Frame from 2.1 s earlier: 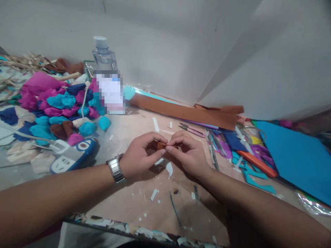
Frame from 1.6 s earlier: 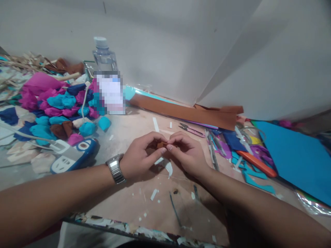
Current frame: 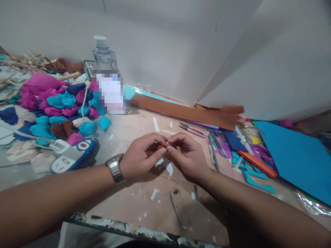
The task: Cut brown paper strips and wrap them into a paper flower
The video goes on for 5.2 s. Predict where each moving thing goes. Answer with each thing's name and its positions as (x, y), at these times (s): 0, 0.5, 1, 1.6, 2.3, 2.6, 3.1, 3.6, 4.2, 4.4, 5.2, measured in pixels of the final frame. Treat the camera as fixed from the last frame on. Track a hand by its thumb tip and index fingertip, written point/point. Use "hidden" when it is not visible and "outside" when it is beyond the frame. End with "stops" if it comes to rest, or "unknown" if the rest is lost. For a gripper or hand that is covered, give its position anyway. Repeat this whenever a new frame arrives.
left hand: (166, 151)/(168, 147) (166, 154)/(167, 146) (166, 153)/(170, 146) (165, 151)/(169, 141) (167, 154)/(168, 145) (166, 148)/(167, 142) (166, 142)/(165, 144) (165, 140)/(164, 143) (166, 138)/(164, 143) (165, 135)/(164, 142) (164, 134)/(163, 150)
right hand: (167, 147)/(168, 143) (169, 148)/(169, 141) (168, 148)/(170, 141) (167, 146)/(168, 142) (168, 147)/(168, 144) (174, 142)/(170, 140) (171, 144)/(170, 144) (176, 139)/(174, 138) (172, 140)/(171, 143) (169, 146)/(167, 140) (162, 155)/(158, 146)

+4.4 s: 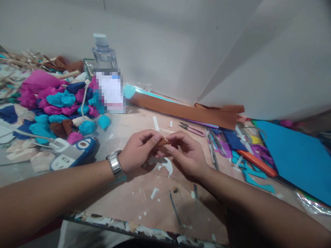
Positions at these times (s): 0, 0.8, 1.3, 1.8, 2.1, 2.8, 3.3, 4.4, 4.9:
small folded brown paper petal: (161, 143) (161, 150) (160, 152) (165, 145) (165, 145) (165, 144) (163, 144) (30, 110) (30, 112)
left hand: (165, 134)/(164, 141) (164, 133)/(163, 149) (162, 132)/(165, 149) (164, 143)/(165, 138) (166, 149)/(165, 142) (168, 152)/(167, 143) (169, 150)/(166, 142) (165, 155)/(167, 153) unknown
right hand: (169, 145)/(167, 139) (162, 154)/(158, 145) (164, 151)/(159, 148) (166, 146)/(165, 146) (167, 145)/(167, 147) (166, 147)/(166, 147) (166, 147)/(168, 148) (46, 108)/(46, 107) (35, 110)/(40, 109)

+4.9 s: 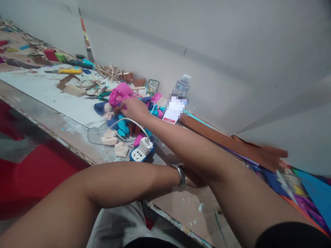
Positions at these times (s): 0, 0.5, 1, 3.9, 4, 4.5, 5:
small folded brown paper petal: (125, 111) (118, 110) stops
long brown paper strip: (228, 143) (228, 143) (225, 138) (222, 172) (225, 178) stops
right hand: (121, 109)/(122, 108) (162, 114)/(160, 112) (218, 142)/(217, 141) (264, 173)/(249, 166) (248, 166)/(238, 160) (222, 176)/(219, 162) (224, 175)/(223, 177)

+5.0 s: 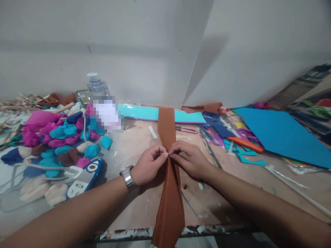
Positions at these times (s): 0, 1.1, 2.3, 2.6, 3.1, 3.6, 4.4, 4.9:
long brown paper strip: (169, 158) (170, 160) (167, 167) (166, 170) (163, 168) (167, 168) (172, 167) (169, 155)
pink-handled thread snips: (185, 130) (185, 130) (185, 130) (185, 130) (191, 138) (198, 129) (207, 127) (208, 127)
left hand: (170, 151)/(166, 157) (170, 156)/(166, 154) (159, 144)/(159, 141) (163, 153)/(155, 132) (157, 146)/(145, 129) (154, 147)/(152, 132) (156, 148)/(151, 129) (154, 144)/(137, 125)
right hand: (171, 155)/(170, 157) (175, 152)/(173, 155) (182, 142)/(177, 138) (188, 136)/(183, 130) (189, 138)/(183, 135) (187, 128)/(184, 131) (192, 123)/(191, 126) unknown

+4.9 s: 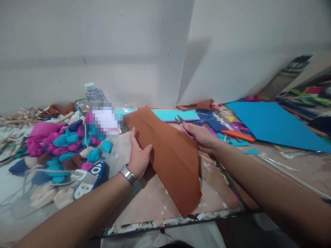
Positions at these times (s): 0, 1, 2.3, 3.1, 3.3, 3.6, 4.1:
long brown paper strip: (167, 153) (166, 140) (160, 140) (158, 141) (157, 140) (157, 141) (154, 141)
pink-handled thread snips: (189, 122) (192, 122) (221, 181) (207, 179) (199, 187) (203, 188) (203, 186)
left hand: (152, 143)/(135, 127) (162, 147)/(154, 136) (156, 147)/(148, 134) (151, 145)/(134, 130) (150, 143)/(131, 128) (151, 143)/(139, 125) (147, 144)/(143, 131)

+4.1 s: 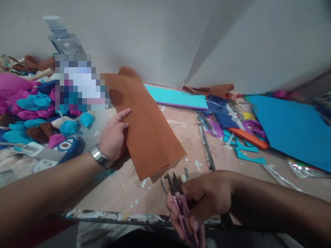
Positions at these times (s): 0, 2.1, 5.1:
long brown paper strip: (142, 124) (144, 100) hidden
pink-handled thread snips: (181, 205) (173, 164) (178, 161)
left hand: (132, 126)/(131, 109) (134, 115)/(140, 114) unknown
right hand: (202, 229)/(184, 226) (165, 182)/(165, 171) (173, 169)/(184, 176)

